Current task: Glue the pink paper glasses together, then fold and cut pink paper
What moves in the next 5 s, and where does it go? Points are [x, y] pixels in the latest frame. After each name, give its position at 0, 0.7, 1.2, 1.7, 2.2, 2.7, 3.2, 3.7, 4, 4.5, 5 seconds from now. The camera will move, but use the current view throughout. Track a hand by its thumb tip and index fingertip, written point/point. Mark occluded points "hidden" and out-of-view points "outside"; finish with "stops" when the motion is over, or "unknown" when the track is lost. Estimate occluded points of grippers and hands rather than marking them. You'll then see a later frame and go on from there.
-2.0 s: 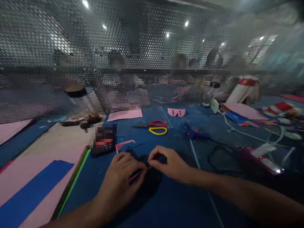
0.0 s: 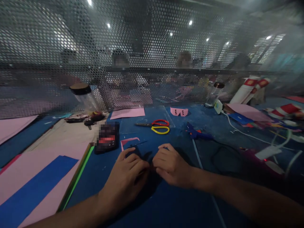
pink paper glasses: [139, 172] [139, 172] [139, 172] [139, 171] [141, 165] [139, 167] [140, 167] [142, 165] [146, 159] [142, 140] [131, 179]
left hand: [146, 168]/[150, 171] [145, 170]/[150, 174] [146, 167]/[150, 172] [146, 166]/[149, 170] [144, 162]/[148, 163] [135, 156]/[143, 157] [138, 157]/[145, 157] [136, 153]/[142, 155] [137, 153]/[142, 154] [127, 139]/[118, 112] [126, 175]/[126, 165]
right hand: [156, 167]/[154, 170] [154, 170]/[154, 171] [155, 167]/[155, 170] [155, 165]/[155, 167] [156, 158]/[154, 161] [157, 154]/[152, 154] [149, 174]/[150, 167] [155, 161]/[150, 162] [154, 167]/[152, 161] [165, 140]/[164, 142] [156, 163]/[153, 160]

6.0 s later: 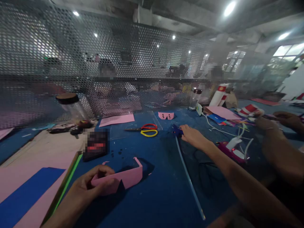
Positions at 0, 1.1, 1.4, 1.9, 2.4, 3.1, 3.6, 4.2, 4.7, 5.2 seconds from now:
pink paper glasses: [120, 179] [103, 169] stops
blue hot glue gun: [178, 132] [142, 152] [138, 165] [138, 167] stops
left hand: [115, 175]/[111, 178] [94, 168]/[94, 174] [94, 168]/[94, 172] [96, 166]/[94, 172] [96, 167]/[94, 174] stops
right hand: [183, 135]/[180, 129] [135, 164]/[138, 161] [132, 175]/[138, 171] [133, 175]/[137, 170] [138, 174]/[139, 169] [138, 174]/[140, 169] [140, 173]/[141, 168] [143, 172]/[141, 169] stops

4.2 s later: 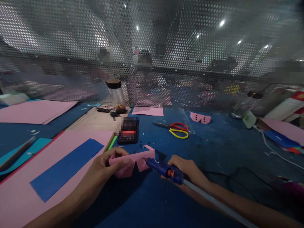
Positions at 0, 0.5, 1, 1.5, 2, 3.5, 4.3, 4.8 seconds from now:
pink paper glasses: [134, 160] [134, 160] [134, 160] [135, 162] [138, 171] [137, 167] [133, 160] [133, 160]
blue hot glue gun: [166, 170] [166, 171] [166, 170] [173, 152] [172, 144] [167, 142] [173, 159] [171, 164]
left hand: [131, 157]/[128, 160] [131, 157]/[127, 160] [131, 157]/[127, 160] [131, 158]/[127, 161] [136, 165]/[132, 169] [133, 161]/[130, 166] [130, 155]/[127, 158] [130, 154]/[126, 158]
right hand: [169, 176]/[169, 173] [170, 175]/[169, 172] [169, 174]/[169, 172] [164, 166]/[169, 167] [166, 154]/[169, 155] [164, 150]/[166, 151] [166, 173]/[168, 171] [167, 173]/[173, 173]

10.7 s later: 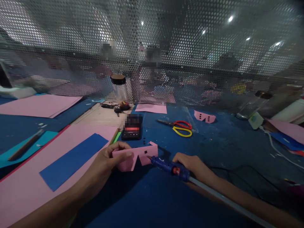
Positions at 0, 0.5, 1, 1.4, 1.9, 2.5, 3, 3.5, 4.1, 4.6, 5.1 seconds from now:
pink paper glasses: [137, 155] [137, 155] [137, 155] [137, 155] [137, 155] [137, 155] [137, 155] [139, 161] [140, 163] stops
blue hot glue gun: [171, 168] [171, 168] [171, 169] [171, 169] [170, 170] [171, 169] [176, 157] [177, 146] [160, 137] stops
small black paper square: [146, 152] [145, 152] [146, 152] [146, 152] [146, 153] [146, 152] [145, 152] [148, 158] [149, 161] stops
left hand: [134, 151]/[130, 153] [134, 151]/[130, 154] [134, 150]/[130, 153] [134, 151]/[130, 153] [134, 150]/[130, 154] [134, 152]/[130, 153] [133, 151]/[130, 154] [138, 154]/[133, 158] [138, 157]/[134, 160] stops
right hand: [178, 172]/[175, 170] [178, 174]/[176, 170] [178, 173]/[176, 170] [176, 172]/[176, 169] [179, 172]/[177, 169] [179, 173]/[177, 168] [170, 169]/[174, 170] [170, 158]/[174, 161] [158, 144]/[163, 147] stops

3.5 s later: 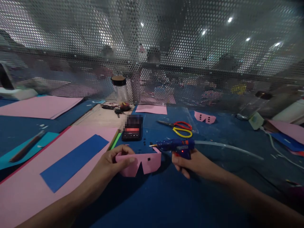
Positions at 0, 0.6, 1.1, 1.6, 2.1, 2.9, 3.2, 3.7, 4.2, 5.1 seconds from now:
pink paper glasses: [140, 162] [141, 164] [140, 165] [141, 165] [140, 160] [137, 155] stops
blue hot glue gun: [177, 147] [160, 138] [160, 138] [160, 138] [169, 135] [176, 168] stops
small black paper square: [149, 159] [150, 162] [150, 162] [150, 162] [148, 158] [145, 151] stops
small black paper square: hidden hidden hidden [144, 139] [147, 132] [149, 156] stops
left hand: [138, 155]/[133, 159] [138, 158]/[134, 161] [138, 158]/[134, 161] [138, 159]/[134, 161] [137, 155]/[133, 158] [133, 150]/[130, 153] stops
right hand: [171, 159]/[174, 162] [158, 145]/[163, 148] [158, 147]/[161, 148] [157, 146]/[161, 148] [164, 144]/[166, 146] [176, 177]/[176, 172] [180, 177]/[173, 170] [178, 177]/[173, 170] stops

